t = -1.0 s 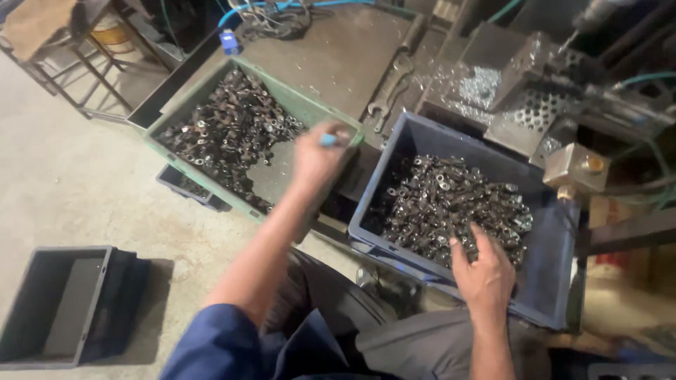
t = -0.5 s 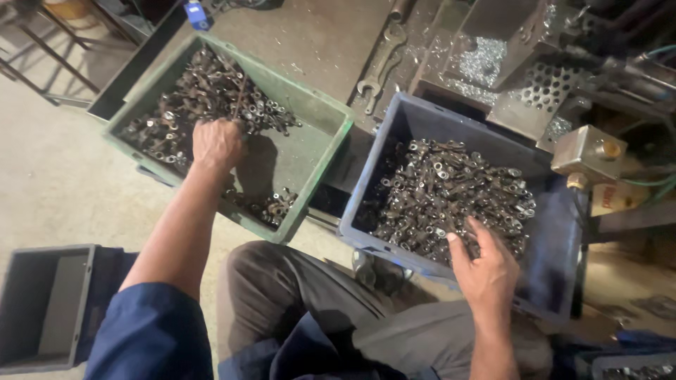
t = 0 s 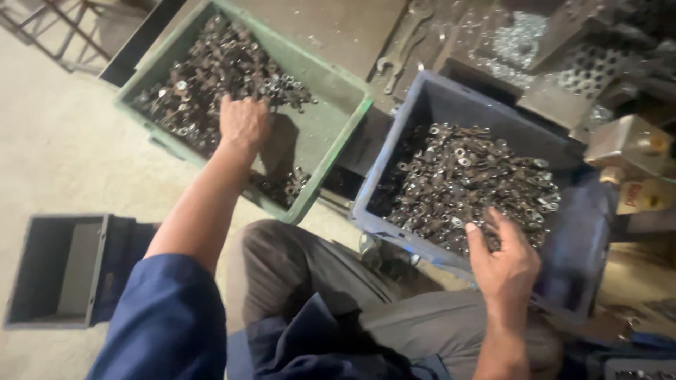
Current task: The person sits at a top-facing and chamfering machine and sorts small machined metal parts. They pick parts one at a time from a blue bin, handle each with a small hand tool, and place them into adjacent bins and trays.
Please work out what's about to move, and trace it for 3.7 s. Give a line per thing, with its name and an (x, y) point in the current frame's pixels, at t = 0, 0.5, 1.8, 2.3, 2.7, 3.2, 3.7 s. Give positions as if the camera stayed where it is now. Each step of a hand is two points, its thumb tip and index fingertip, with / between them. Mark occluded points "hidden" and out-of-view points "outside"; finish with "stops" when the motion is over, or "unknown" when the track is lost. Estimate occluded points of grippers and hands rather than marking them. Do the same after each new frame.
thin hand tool with light blue handle: (257, 93) (258, 90) (445, 196) (456, 194) (443, 187) (531, 38) (565, 13)
small dark metal part with ring end: hidden hidden (474, 221) (504, 216) (519, 211) (477, 210) (479, 219)
left hand: (262, 110)/(262, 117) (263, 113)/(263, 122) (470, 213)/(464, 211) (488, 210)/(472, 205) (462, 202)/(461, 177) (538, 46)/(537, 32) (551, 47)/(552, 41)
right hand: (473, 226)/(492, 209) (472, 225)/(491, 206) (473, 229)/(487, 211) (518, 220)/(515, 208) (507, 213)/(516, 196) (477, 223)/(483, 209) (471, 226)/(472, 218)

